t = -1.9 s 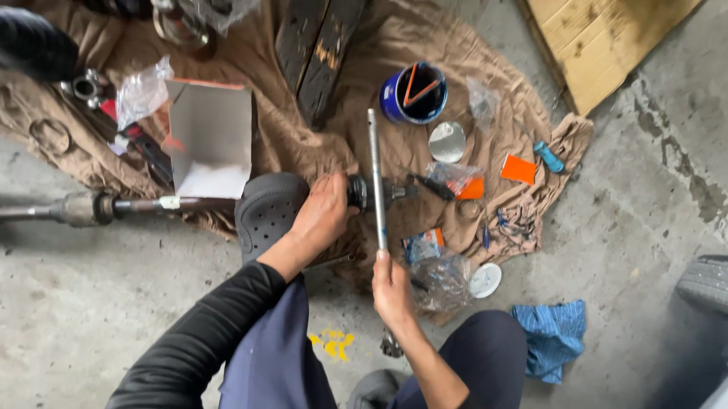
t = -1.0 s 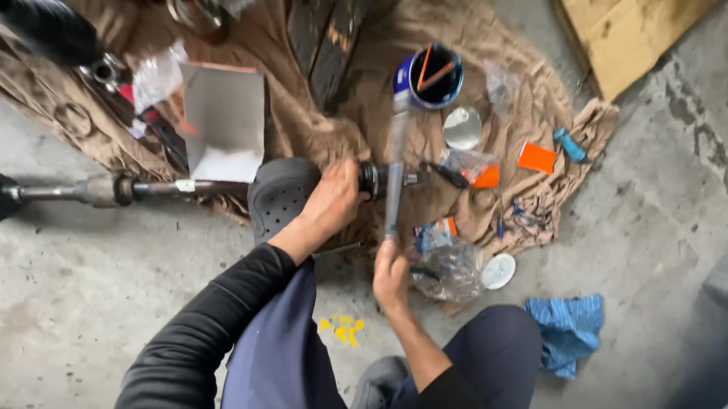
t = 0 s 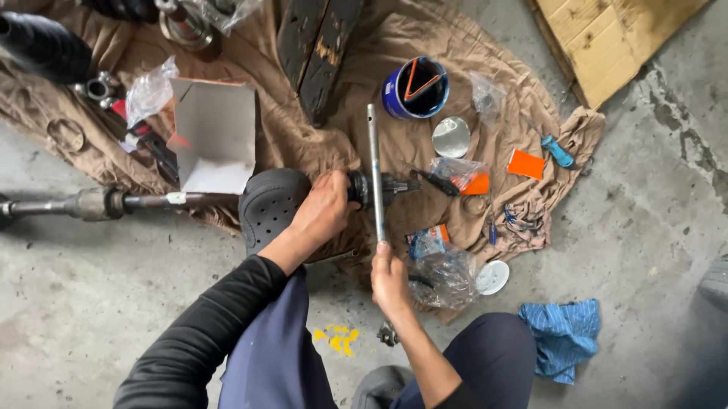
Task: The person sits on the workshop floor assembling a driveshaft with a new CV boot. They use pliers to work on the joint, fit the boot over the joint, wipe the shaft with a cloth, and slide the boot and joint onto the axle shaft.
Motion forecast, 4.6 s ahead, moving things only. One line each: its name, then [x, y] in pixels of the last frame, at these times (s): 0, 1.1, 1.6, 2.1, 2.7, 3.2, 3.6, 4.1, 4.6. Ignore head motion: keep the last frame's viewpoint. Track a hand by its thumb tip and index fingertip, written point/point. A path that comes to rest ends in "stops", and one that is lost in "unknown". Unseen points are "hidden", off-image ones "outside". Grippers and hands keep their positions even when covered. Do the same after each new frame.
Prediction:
long driveshaft with black CV boots: [191, 200] [204, 194] [250, 193] [216, 273] [216, 273] [216, 273] [177, 234] [166, 228] [150, 313]
long chrome wrench bar: [379, 218] [422, 241] [403, 251] stops
blue striped cloth: [562, 337] [562, 337] [575, 357] outside outside outside outside [414, 326] [433, 365]
left hand: [355, 205]/[345, 179] [364, 218]/[367, 181] [358, 225]/[351, 172] outside outside outside/[444, 386] [304, 219]/[308, 192] [306, 235]/[306, 211] [339, 315]/[348, 268]
right hand: [384, 243]/[380, 275] [414, 274]/[404, 280] [537, 318]/[581, 329] outside outside outside [531, 393]/[512, 363] [436, 268]/[430, 251] [455, 281]/[434, 256]

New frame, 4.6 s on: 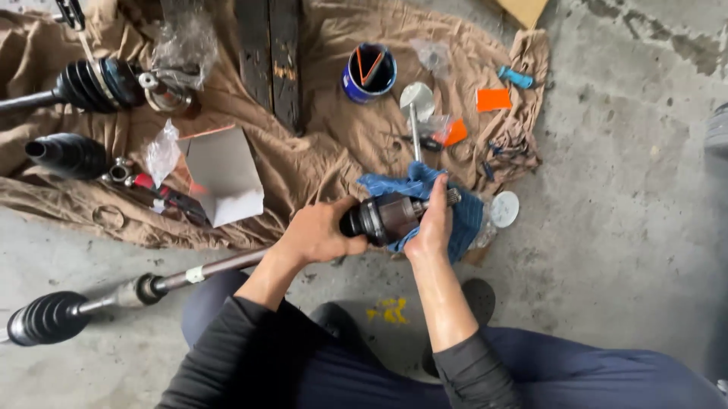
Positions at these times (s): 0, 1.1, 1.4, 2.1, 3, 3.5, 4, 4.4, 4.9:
long driveshaft with black CV boots: [210, 269] [190, 279] [189, 289] [186, 290] [232, 271] [229, 278] [221, 285] [211, 295] [221, 265]
blue striped cloth: [438, 210] [377, 218] [355, 200] [346, 214] [399, 233] [395, 211] [391, 218] [367, 205] [393, 227]
left hand: [364, 244]/[356, 212] [322, 233]/[321, 221] [323, 229]/[320, 219] [327, 224]/[320, 220] [334, 230]/[324, 223] [321, 231]/[316, 215] [315, 232]/[307, 226] [332, 235]/[327, 220] [336, 223]/[329, 218]
right hand: [444, 177]/[420, 171] [351, 222]/[353, 188] [379, 161]/[379, 162] [398, 195]/[378, 195] [414, 183]/[391, 187] [394, 198]/[385, 183] [383, 203]/[386, 198] [396, 208]/[391, 213] [427, 219]/[416, 211]

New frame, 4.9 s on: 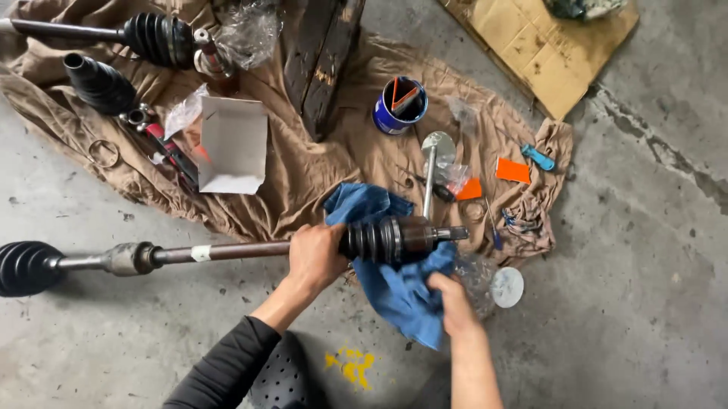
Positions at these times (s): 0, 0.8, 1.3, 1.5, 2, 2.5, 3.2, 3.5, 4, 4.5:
long driveshaft with black CV boots: [222, 251] [217, 256] [214, 260] [213, 260] [224, 236] [217, 221] stops
blue striped cloth: [398, 273] [457, 234] [377, 228] [373, 240] [485, 296] [433, 295] [449, 312] [423, 298] [511, 272] [560, 304]
left hand: [344, 250]/[340, 243] [336, 251]/[336, 242] [336, 256]/[336, 250] [338, 256]/[334, 250] [332, 229]/[326, 213] [375, 286]/[401, 288] [375, 275]/[399, 279] [422, 265]/[413, 266] [460, 271]/[460, 265] [525, 305]/[525, 296]
right hand: [433, 277]/[423, 267] [505, 227]/[493, 220] [364, 228]/[382, 235] [376, 228]/[380, 219] [545, 288]/[530, 269] [388, 294]/[384, 285] [389, 309]/[403, 273] [415, 250]/[410, 240] [521, 266]/[517, 256] [542, 301]/[541, 297]

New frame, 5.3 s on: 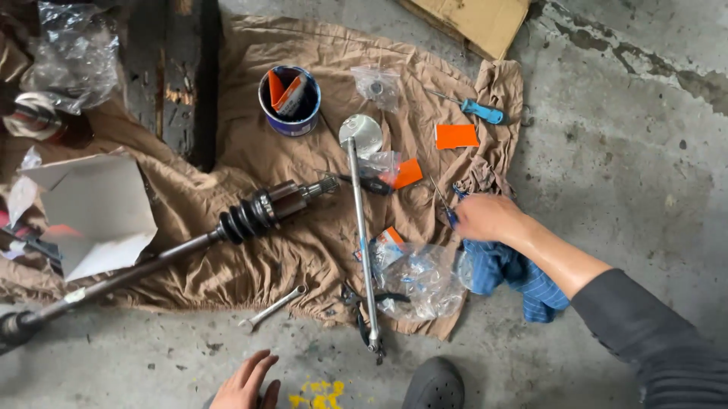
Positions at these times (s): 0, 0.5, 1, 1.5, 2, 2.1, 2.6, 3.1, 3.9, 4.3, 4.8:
metal boot clamp band: [460, 195] [410, 205] [308, 300] [292, 311] [294, 308] [294, 307] [290, 292] [297, 286] [286, 284] [295, 302] [299, 312]
left hand: [274, 384]/[273, 354] [302, 362]/[305, 347] [301, 300]/[320, 305] [277, 302]/[293, 317] [285, 318]/[298, 318] [286, 316]/[299, 317] [293, 304]/[300, 300] [292, 302]/[302, 290] [292, 294]/[292, 296] [297, 306]/[296, 310] [295, 318]/[295, 321]
right hand: [459, 225]/[466, 222] [413, 207]/[417, 202] [316, 304]/[310, 298] [286, 306]/[279, 302] [306, 290]/[288, 285] [307, 291]/[288, 285] [291, 279]/[280, 276] [305, 269]/[284, 265] [288, 290]/[276, 270] [298, 306]/[290, 297] [314, 306]/[308, 298]

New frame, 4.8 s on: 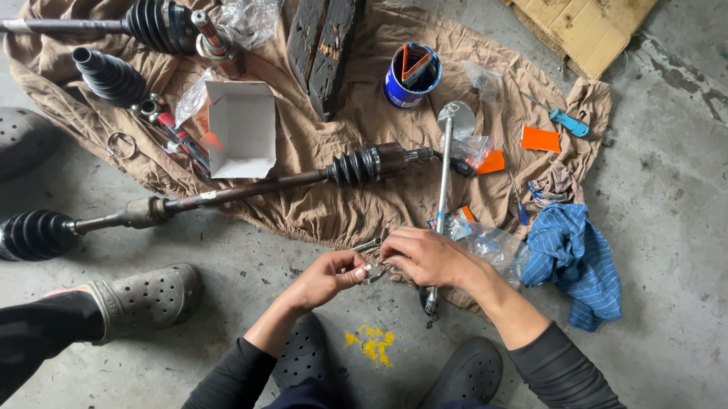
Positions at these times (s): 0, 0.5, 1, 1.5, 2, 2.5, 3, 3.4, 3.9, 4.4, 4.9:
metal boot clamp band: [373, 269] [340, 231] [304, 220] [302, 221] [296, 206] [303, 217] [301, 212] [297, 213] [307, 209] [327, 209] [325, 223]
left hand: [368, 274]/[365, 278] [330, 225]/[337, 227] [283, 206]/[292, 206] [277, 187]/[282, 192] [271, 173]/[276, 177] [275, 188]/[280, 191] [280, 193]/[284, 195] [276, 191]/[280, 194] [286, 183]/[298, 173] [342, 238]/[348, 238] [333, 236]/[337, 234]
right hand: [390, 265]/[385, 257] [372, 258]/[366, 254] [359, 259]/[357, 251] [335, 279]/[334, 272] [339, 271]/[337, 262] [340, 263]/[335, 260] [336, 273]/[331, 271] [333, 271]/[331, 269] [333, 259]/[329, 269] [351, 250]/[342, 256] [339, 260]/[337, 264]

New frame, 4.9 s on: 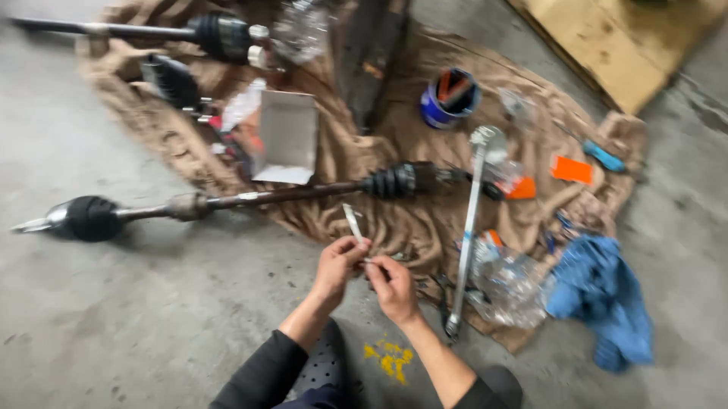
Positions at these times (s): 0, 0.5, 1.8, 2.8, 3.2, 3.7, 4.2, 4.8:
long driveshaft with black CV boots: [253, 199] [253, 199] [253, 199] [261, 193] [262, 195] [268, 191] [264, 204] [269, 198]
metal boot clamp band: [355, 228] [351, 226] [350, 234] [338, 254] stops
left hand: [361, 242]/[364, 240] [365, 249]/[367, 247] [330, 225]/[341, 227] [357, 192]/[348, 169] [362, 187]/[350, 175] [361, 187]/[348, 177] [364, 197]/[359, 188] [367, 195]/[365, 181]
right hand: [366, 266]/[363, 269] [377, 263]/[374, 272] [377, 272]/[373, 277] [367, 185]/[363, 153] [377, 188]/[372, 168] [384, 190]/[375, 169] [399, 198]/[398, 151] [409, 199]/[400, 148]

